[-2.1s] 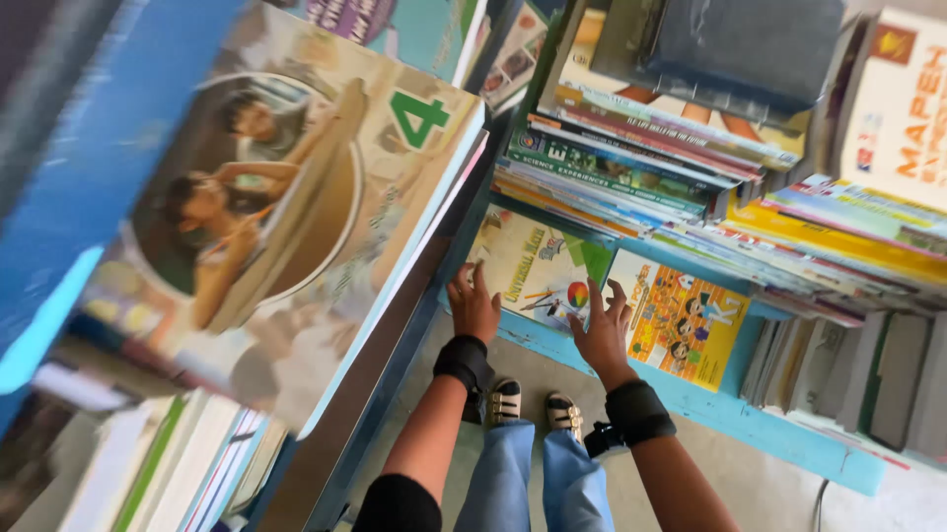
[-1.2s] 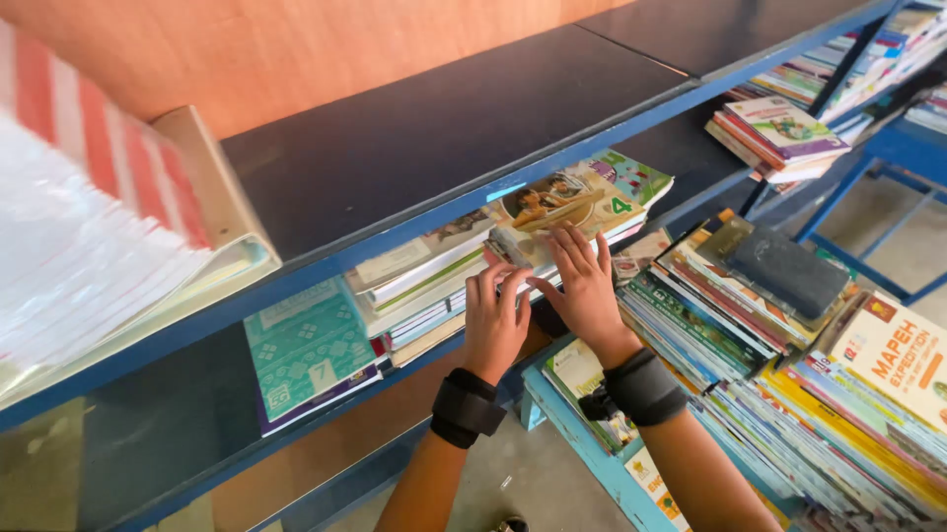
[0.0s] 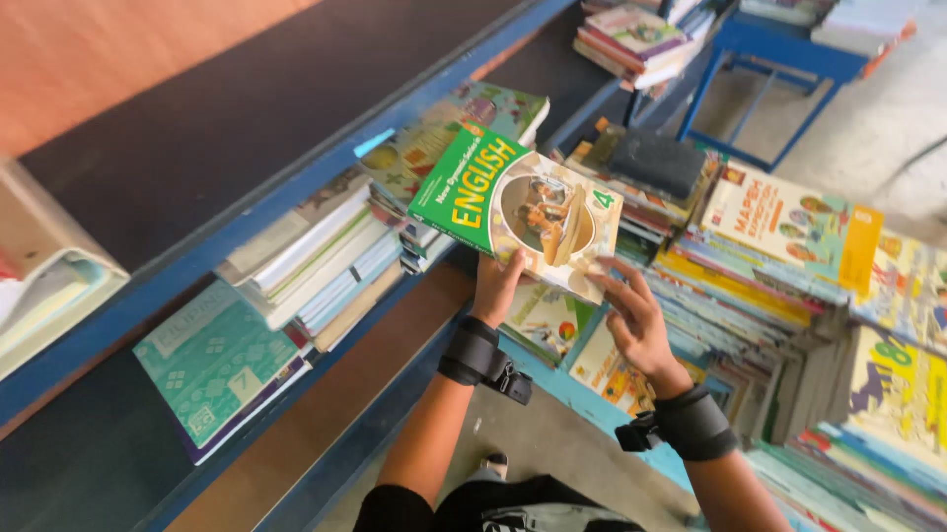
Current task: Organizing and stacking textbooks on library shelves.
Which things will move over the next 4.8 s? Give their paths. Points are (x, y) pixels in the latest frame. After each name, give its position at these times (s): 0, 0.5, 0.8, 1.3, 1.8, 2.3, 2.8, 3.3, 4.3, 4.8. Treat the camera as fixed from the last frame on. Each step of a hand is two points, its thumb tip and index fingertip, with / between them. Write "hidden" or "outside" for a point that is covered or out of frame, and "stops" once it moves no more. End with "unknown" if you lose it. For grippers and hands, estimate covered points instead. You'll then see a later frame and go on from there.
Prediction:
green and tan English 4 textbook: (518, 207) (593, 318) (640, 403) (638, 429) (640, 387) (637, 383) (642, 384) (626, 395) stops
Global Mathematics 3 textbook: (419, 157) (419, 157) (419, 157) (419, 157) (419, 157) (419, 157) (419, 157) (419, 157) (419, 157) (475, 188)
left hand: (521, 251)/(517, 232) (596, 335)/(597, 318) (581, 335)/(581, 330) (602, 376)/(598, 357) (618, 355)/(605, 322) (612, 358)/(609, 323) (616, 361)/(610, 323) (635, 359)/(637, 325) (418, 249)/(398, 203) (417, 209)/(394, 181)
right hand: (609, 312)/(591, 278) (663, 349)/(655, 344) (709, 410)/(718, 395) (703, 428)/(728, 422) (702, 384)/(741, 377) (667, 412)/(704, 375) (675, 407)/(699, 368) (673, 376)/(703, 345) (442, 218)/(415, 194) (531, 241)/(505, 229)

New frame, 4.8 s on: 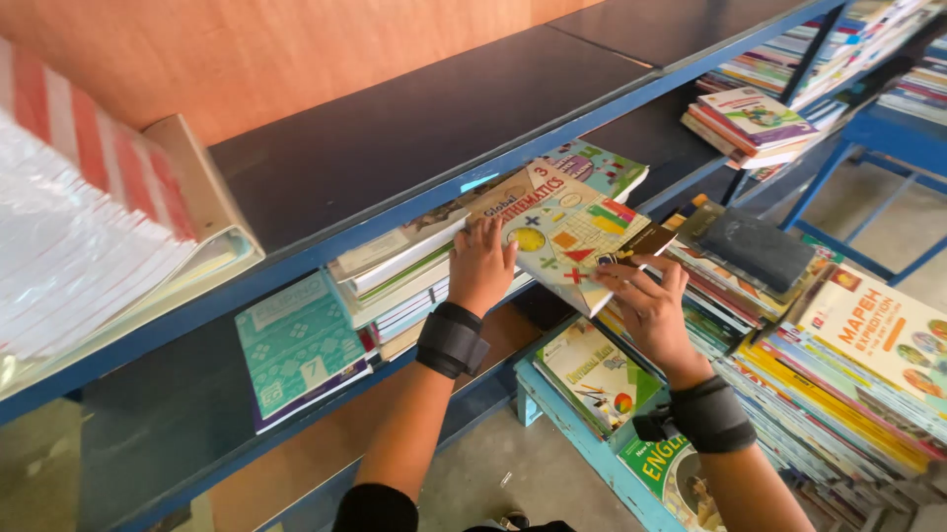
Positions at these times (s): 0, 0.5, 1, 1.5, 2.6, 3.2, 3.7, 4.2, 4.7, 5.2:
Global Mathematics 3 textbook: (567, 233) (575, 245) (595, 256) (707, 406) (715, 487) (716, 481) (717, 484) (695, 492) stops
left hand: (513, 244)/(498, 214) (526, 234)/(512, 205) (546, 232)/(509, 206) (661, 364)/(639, 339) (683, 467)/(688, 428) (680, 461)/(688, 423) (672, 446)/(685, 423) (707, 419)/(726, 390) (533, 274)/(541, 234) (474, 273)/(461, 226)
right hand: (619, 294)/(596, 278) (636, 320)/(631, 288) (639, 309)/(660, 278) (763, 474)/(790, 447) outside/(795, 517) (756, 527)/(803, 500) outside/(798, 503) (749, 473)/(771, 442) (597, 293)/(597, 250) (483, 270)/(480, 224)

